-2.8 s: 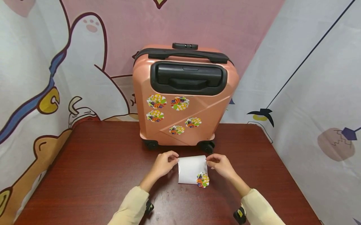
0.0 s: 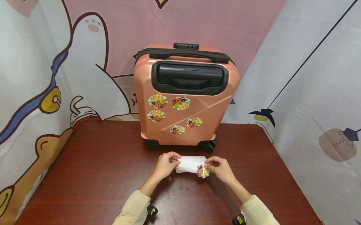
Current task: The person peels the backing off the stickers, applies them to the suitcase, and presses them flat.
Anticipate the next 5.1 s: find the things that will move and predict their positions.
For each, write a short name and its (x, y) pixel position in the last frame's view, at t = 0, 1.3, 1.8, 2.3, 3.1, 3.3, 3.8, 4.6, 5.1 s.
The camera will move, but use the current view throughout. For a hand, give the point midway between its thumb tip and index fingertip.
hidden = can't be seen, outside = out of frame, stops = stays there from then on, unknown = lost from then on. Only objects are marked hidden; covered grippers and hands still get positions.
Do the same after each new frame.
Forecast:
colorful round sticker: (203, 171) (204, 178) (205, 176) (203, 173) (194, 168) (192, 166) (192, 160) (192, 150) (192, 144)
white backing paper: (191, 164) (192, 171) stops
left hand: (185, 161) (183, 170) (182, 176) (181, 172) (188, 168) (189, 167) (189, 161) (189, 151) (190, 144)
right hand: (209, 166) (211, 174) (214, 175) (212, 171) (204, 165) (203, 164) (202, 161) (202, 151) (202, 144)

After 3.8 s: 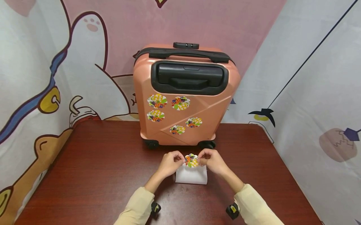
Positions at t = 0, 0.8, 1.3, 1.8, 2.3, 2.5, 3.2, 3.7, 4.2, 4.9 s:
colorful round sticker: (192, 161) (192, 151) (192, 144) (192, 139) (193, 136) stops
left hand: (188, 161) (189, 151) (189, 144) (189, 140) (190, 137) (190, 136) (190, 134) (190, 133) (190, 136) (190, 137)
right hand: (202, 161) (202, 151) (202, 145) (201, 139) (203, 136) (202, 135) (202, 134) (203, 134) (203, 134) (198, 136)

